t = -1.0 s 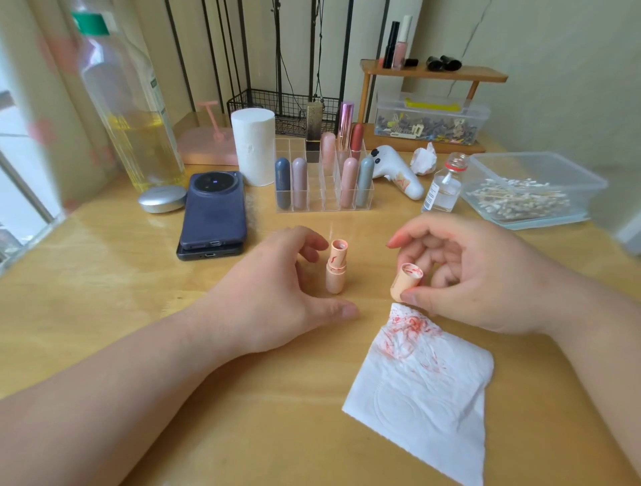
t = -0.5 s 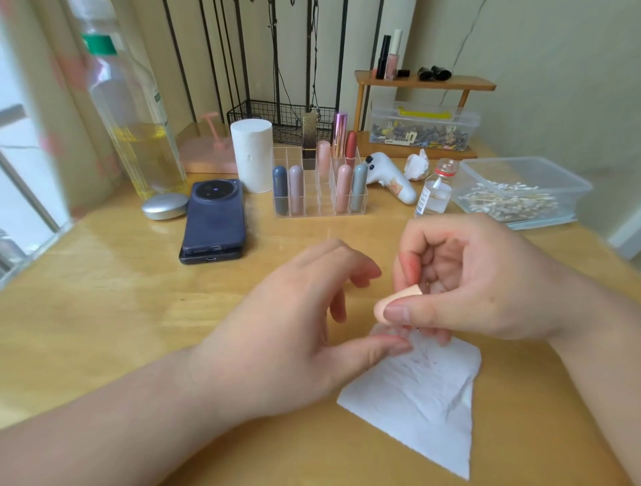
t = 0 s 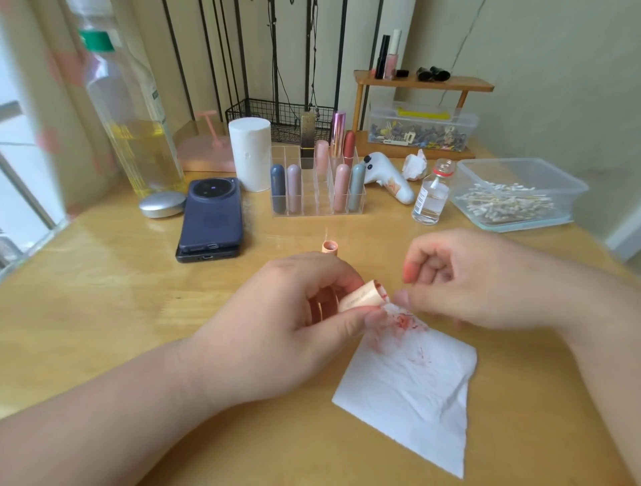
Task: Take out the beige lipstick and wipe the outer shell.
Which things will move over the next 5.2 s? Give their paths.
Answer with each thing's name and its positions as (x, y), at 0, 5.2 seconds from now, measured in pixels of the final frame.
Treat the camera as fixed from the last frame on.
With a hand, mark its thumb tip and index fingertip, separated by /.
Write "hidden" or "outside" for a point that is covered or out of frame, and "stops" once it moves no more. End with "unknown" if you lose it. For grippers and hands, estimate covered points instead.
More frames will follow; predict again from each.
stained white tissue: (413, 383) (445, 282)
left hand: (385, 312)/(367, 304) (372, 272)/(365, 340)

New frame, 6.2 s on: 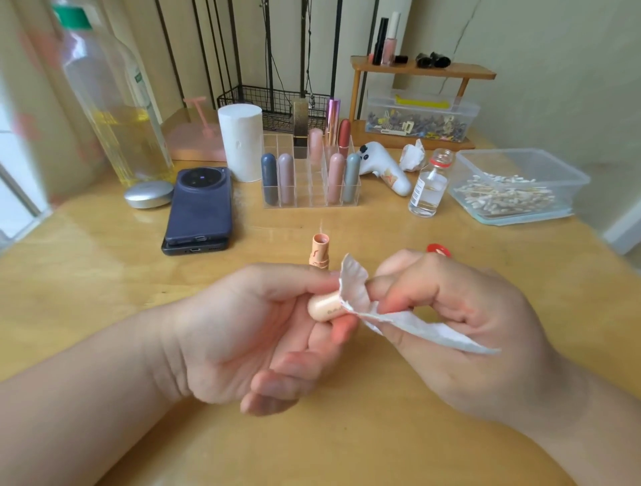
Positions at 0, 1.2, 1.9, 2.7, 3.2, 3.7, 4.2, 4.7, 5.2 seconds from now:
beige lipstick cap: (329, 306) (345, 282) (367, 296) (380, 285) (376, 283) (360, 287) (375, 299) (388, 327) (390, 336)
stained white tissue: (396, 316) (423, 278) (429, 281) (444, 250) (439, 261) (407, 293) (400, 316) (416, 317) (416, 317)
wooden cotton swab: hidden hidden hidden hidden hidden hidden (445, 257) (445, 257) (460, 271)
left hand: (340, 275)/(339, 366) (364, 273)/(338, 316) (365, 280)/(363, 320) (372, 291)/(397, 304) (375, 287)/(389, 300) (361, 280)/(360, 305) (381, 304)/(381, 325) (391, 361)/(401, 323) (394, 366)/(399, 338)
right hand: (360, 300)/(383, 305) (381, 297)/(383, 290) (379, 292)/(413, 294) (417, 241)/(391, 215) (412, 243)/(395, 235) (417, 261)/(435, 271) (397, 311)/(451, 317) (418, 279)/(456, 278) (460, 288)/(481, 282)

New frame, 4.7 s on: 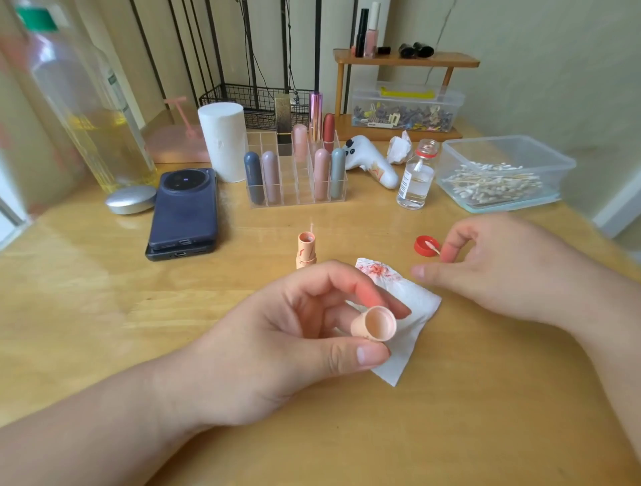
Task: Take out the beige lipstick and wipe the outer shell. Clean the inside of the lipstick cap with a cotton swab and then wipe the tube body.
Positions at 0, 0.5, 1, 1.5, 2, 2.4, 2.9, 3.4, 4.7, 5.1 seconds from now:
beige lipstick cap: (374, 324) (377, 333) (374, 324) (375, 328) (377, 351) (368, 320) (359, 307) (361, 316) (360, 298) (361, 291)
wooden cotton swab: (434, 248) (449, 262) (468, 230) (457, 241) (462, 236) (463, 240) (457, 220) (419, 297) (412, 283) (419, 297)
left hand: (378, 358)/(386, 319) (382, 363)/(386, 333) (379, 354)/(384, 330) (381, 358)/(386, 333) (390, 367)/(389, 337) (379, 336)/(381, 320) (375, 327)/(367, 299) (374, 336)/(374, 312) (368, 310)/(379, 301) (359, 305)/(377, 284)
right hand: (406, 272)/(444, 270) (450, 279)/(471, 272) (471, 228)/(475, 233) (457, 231)/(475, 249) (462, 232)/(468, 236) (464, 235)/(469, 240) (465, 221)/(473, 224) (437, 289)/(437, 292) (426, 284)/(408, 282) (428, 299)/(426, 299)

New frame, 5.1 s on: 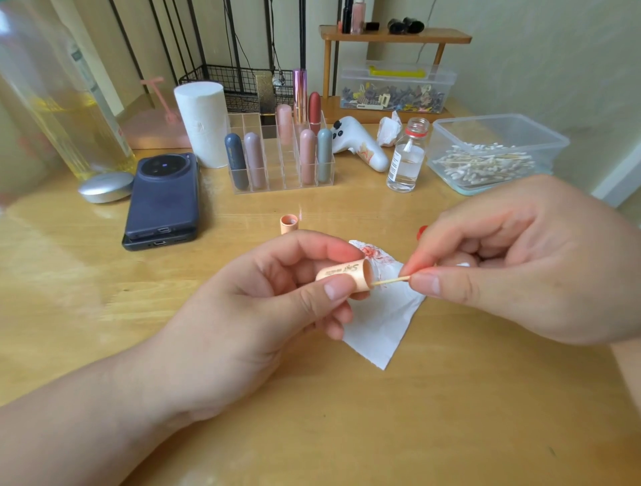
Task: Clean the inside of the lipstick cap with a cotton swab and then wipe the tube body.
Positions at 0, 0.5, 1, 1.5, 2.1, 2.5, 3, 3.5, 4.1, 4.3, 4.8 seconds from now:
beige lipstick cap: (345, 275) (339, 270) (344, 274) (339, 274) (337, 269) (331, 268) (333, 278) (332, 280) (332, 285) (344, 292) (350, 309)
wooden cotton swab: (406, 279) (403, 262) (402, 277) (402, 266) (401, 278) (394, 263) (389, 269) (382, 278) (455, 228) (472, 216) (453, 251)
left hand: (342, 289)/(362, 267) (353, 295)/(360, 268) (349, 265)/(364, 250) (349, 293)/(372, 284) (346, 291)/(370, 269) (343, 290)/(362, 283) (358, 300)/(365, 286) (347, 297)/(355, 283) (356, 305)/(350, 285) (355, 323)/(345, 289) (371, 330)/(371, 298)
right hand: (416, 281)/(413, 281) (412, 269)/(409, 267) (407, 282)/(409, 278) (410, 273)/(413, 276) (409, 284)/(409, 284) (400, 268)/(403, 271) (395, 274)/(399, 281) (392, 283)/(400, 294) (419, 292)/(422, 290) (461, 224)/(467, 227) (446, 259)/(465, 267)

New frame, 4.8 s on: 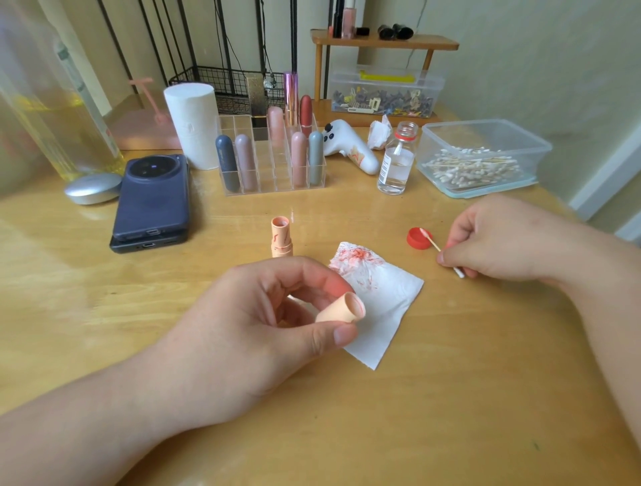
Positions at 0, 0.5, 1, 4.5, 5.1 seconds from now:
beige lipstick cap: (340, 310) (204, 179) (229, 213) hidden hidden
left hand: (362, 330)/(361, 298) (225, 185)/(208, 169) (245, 210)/(235, 203) unknown
right hand: (435, 260)/(453, 267) (351, 234)/(370, 225) (301, 271)/(313, 234) unknown

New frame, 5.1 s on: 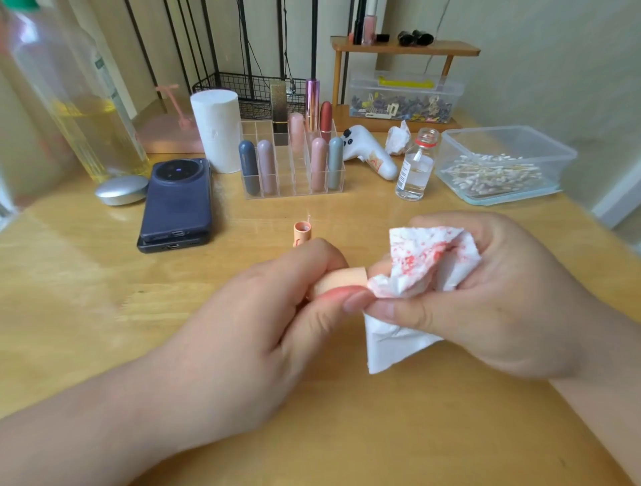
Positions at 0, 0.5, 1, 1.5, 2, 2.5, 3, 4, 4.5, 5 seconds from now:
beige lipstick cap: hidden (356, 278) (333, 295) (297, 250) (257, 242) (261, 243) (258, 219) (262, 229) stops
beige lipstick tube body: (301, 234) (301, 234) (301, 234) (301, 234) (301, 234) (301, 234) (301, 234) (301, 234) (307, 252) (316, 237)
stained white tissue: hidden (427, 285) (404, 288) (419, 263) (407, 255) (405, 250) (406, 249) (410, 238) (411, 228) (389, 270)

